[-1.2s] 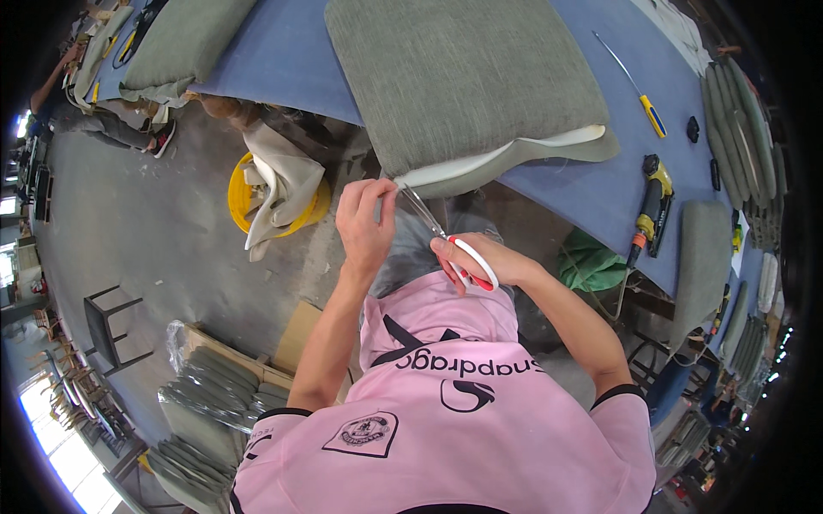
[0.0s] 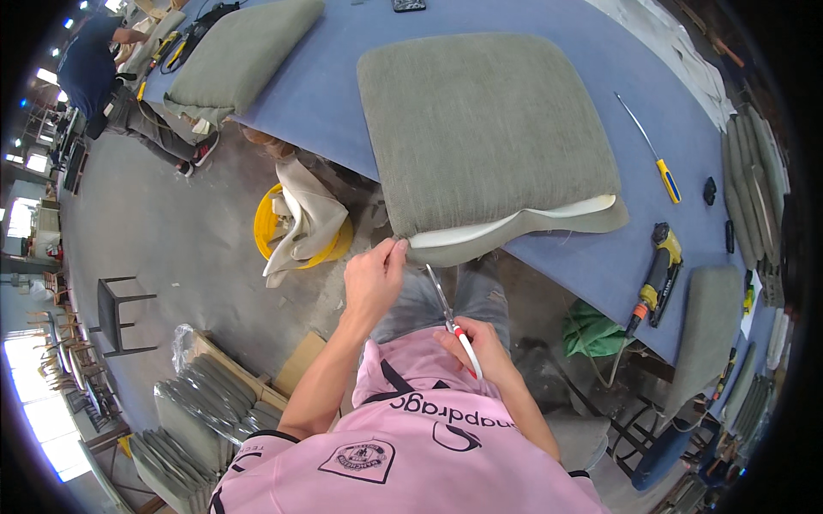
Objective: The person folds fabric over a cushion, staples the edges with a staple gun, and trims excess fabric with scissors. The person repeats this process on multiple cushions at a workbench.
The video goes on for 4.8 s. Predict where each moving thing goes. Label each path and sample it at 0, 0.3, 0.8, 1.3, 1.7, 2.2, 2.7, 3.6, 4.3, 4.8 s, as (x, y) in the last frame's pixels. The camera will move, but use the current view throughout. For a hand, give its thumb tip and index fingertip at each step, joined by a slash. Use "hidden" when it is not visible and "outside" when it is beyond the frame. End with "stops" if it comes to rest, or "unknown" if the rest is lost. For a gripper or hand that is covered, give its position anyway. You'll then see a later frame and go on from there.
red and white scissors: (453, 324) (459, 330) (488, 332) (433, 313) (427, 317) (420, 301) (421, 290) (458, 292) (493, 323) (524, 334)
grey-green cushion with loose fabric edge: (486, 139) (486, 139) (486, 139) (486, 139) (486, 139) (486, 139) (486, 139) (486, 139) (498, 139) (463, 123)
left hand: (405, 245)/(393, 262) (340, 253)/(346, 265) (409, 271)/(405, 277) (409, 277)/(397, 291) (408, 279)/(393, 292) (402, 280)/(388, 293) (404, 279)/(389, 293) (340, 257)/(341, 258) (438, 234)/(439, 246) (291, 172)/(292, 190)
right hand: (436, 335)/(452, 347) (444, 340)/(454, 355) (479, 335)/(481, 359) (419, 313)/(426, 354) (415, 312)/(413, 352) (419, 302)/(419, 339) (415, 297)/(423, 333) (445, 305)/(454, 315) (477, 331)/(491, 340) (512, 333)/(499, 349)

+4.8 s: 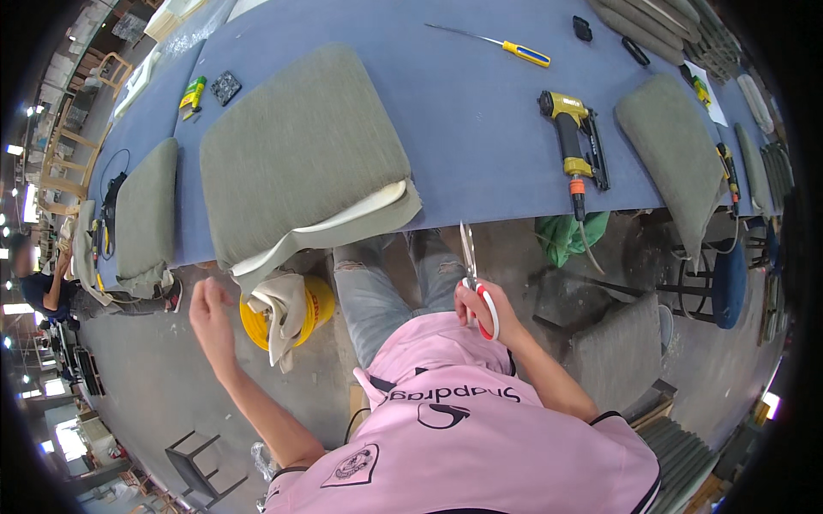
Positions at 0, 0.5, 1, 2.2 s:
red and white scissors: (473, 283) (411, 288) (392, 276) (411, 254)
left hand: (213, 282)/(224, 293) (407, 197)/(391, 202) (395, 202)/(382, 214) (396, 222)/(381, 232)
right hand: (459, 289)/(462, 309) (404, 280)/(383, 315) (384, 265)/(367, 302) (405, 248)/(397, 286)

